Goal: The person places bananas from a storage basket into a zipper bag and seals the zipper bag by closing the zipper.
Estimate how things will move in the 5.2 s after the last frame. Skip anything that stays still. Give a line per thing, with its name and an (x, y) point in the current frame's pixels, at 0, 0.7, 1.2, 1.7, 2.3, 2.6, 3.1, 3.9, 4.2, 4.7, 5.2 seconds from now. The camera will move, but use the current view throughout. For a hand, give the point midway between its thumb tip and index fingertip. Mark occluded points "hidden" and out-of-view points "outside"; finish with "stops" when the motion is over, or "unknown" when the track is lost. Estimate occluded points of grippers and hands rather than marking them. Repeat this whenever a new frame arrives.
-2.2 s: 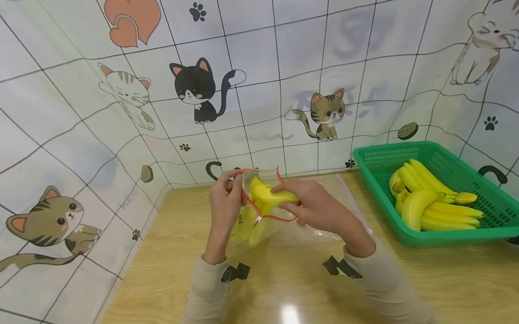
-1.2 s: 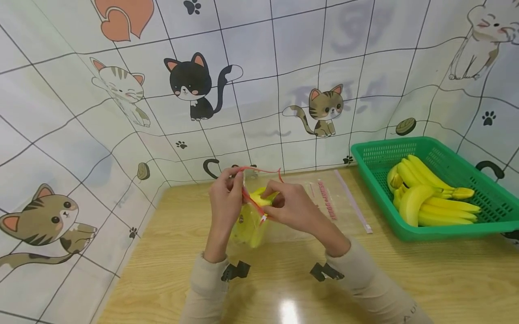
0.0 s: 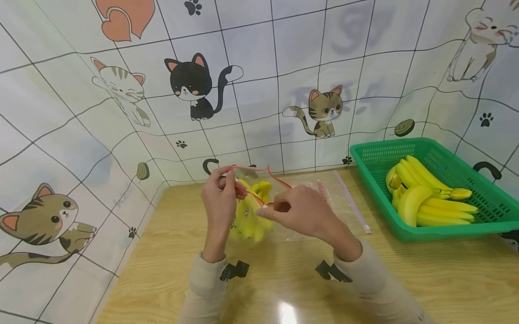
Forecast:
cartoon-print bag with red zipper: (254, 203) (253, 202) (248, 208) (267, 207) (278, 208) stops
single yellow banana: (258, 192) (255, 189) (252, 198) (269, 196) (277, 198) (276, 198) (276, 200) (278, 202) stops
yellow banana bunch: (251, 222) (248, 220) (244, 229) (269, 227) (277, 227) (277, 227) (278, 229) (280, 229) stops
left hand: (237, 170) (233, 168) (228, 167) (257, 186) (281, 162) (308, 164) (314, 168) (308, 169) (305, 173) (294, 175) (294, 174)
right hand: (272, 217) (267, 213) (273, 187) (294, 172) (315, 172) (316, 174) (316, 175) (319, 174) (321, 176) (324, 176) (318, 172)

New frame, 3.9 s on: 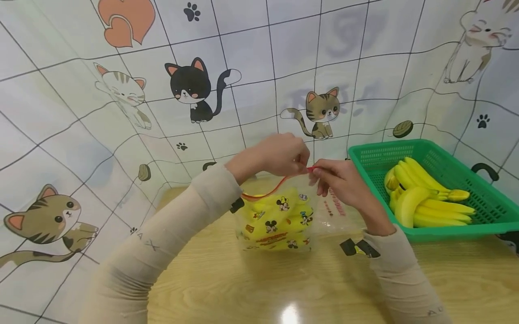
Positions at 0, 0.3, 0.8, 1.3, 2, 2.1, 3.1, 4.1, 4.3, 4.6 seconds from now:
left hand: (303, 171) (301, 174) (290, 176) (290, 175) (288, 176) (286, 176) (258, 176) (236, 174) (236, 174) (240, 171)

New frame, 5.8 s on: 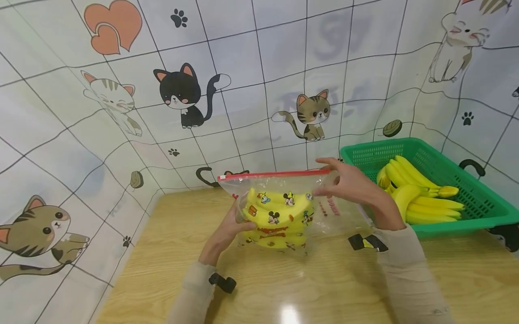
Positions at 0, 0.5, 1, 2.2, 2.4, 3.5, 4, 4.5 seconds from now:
cartoon-print bag with red zipper: (274, 210) (273, 209) (265, 206) (201, 212) (199, 213) (194, 215) stops
single yellow banana: (275, 202) (274, 202) (267, 198) (202, 196) (201, 198) (197, 200) stops
yellow banana bunch: (274, 229) (274, 229) (266, 228) (197, 228) (196, 227) (190, 226) stops
left hand: (256, 206) (255, 205) (245, 201) (185, 210) (180, 212) (172, 215) (175, 191) (257, 192)
right hand: (317, 182) (314, 230) (297, 220) (230, 217) (231, 221) (223, 228) (240, 211) (292, 184)

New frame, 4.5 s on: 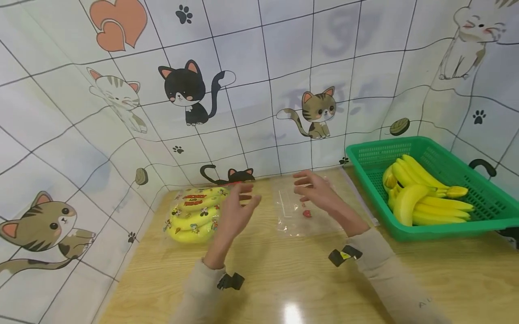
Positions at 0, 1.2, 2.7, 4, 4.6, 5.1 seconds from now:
clear bag with pink zipper: (316, 209) (303, 204) (287, 203) (288, 207) (287, 208) (283, 208)
left hand: (261, 191) (324, 213) (321, 203) (283, 201) (282, 202) (254, 193)
right hand: (297, 182) (352, 160) (341, 169) (304, 203) (307, 205) (318, 205)

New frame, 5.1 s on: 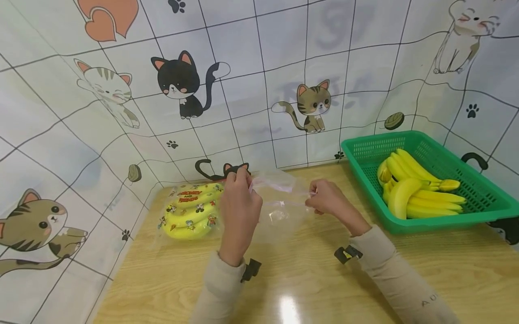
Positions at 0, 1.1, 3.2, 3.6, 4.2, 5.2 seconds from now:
clear bag with pink zipper: (280, 203) (280, 215) (273, 210) (274, 210) stops
single yellow banana: (400, 193) (400, 193) hidden (390, 160) (322, 152) (264, 196)
left hand: (251, 189) (269, 183) (257, 176) stops
right hand: (314, 200) (306, 190) unknown

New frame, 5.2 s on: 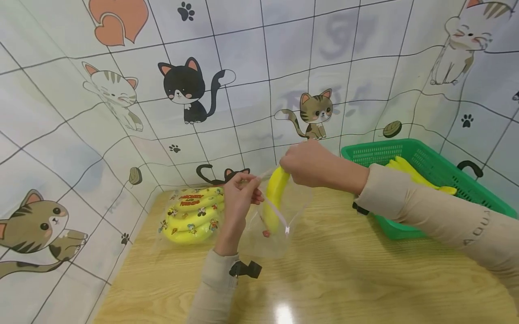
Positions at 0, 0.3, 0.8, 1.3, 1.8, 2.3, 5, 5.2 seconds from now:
single yellow banana: (273, 197) (275, 206) (265, 219) (258, 229) stops
yellow banana bunch: (410, 172) (410, 172) (410, 172) (410, 172) (410, 172) (410, 172) (405, 164) (406, 159)
right hand: (298, 170) (290, 181) (284, 191) (277, 197) (272, 201) (282, 187) (433, 153) (427, 140)

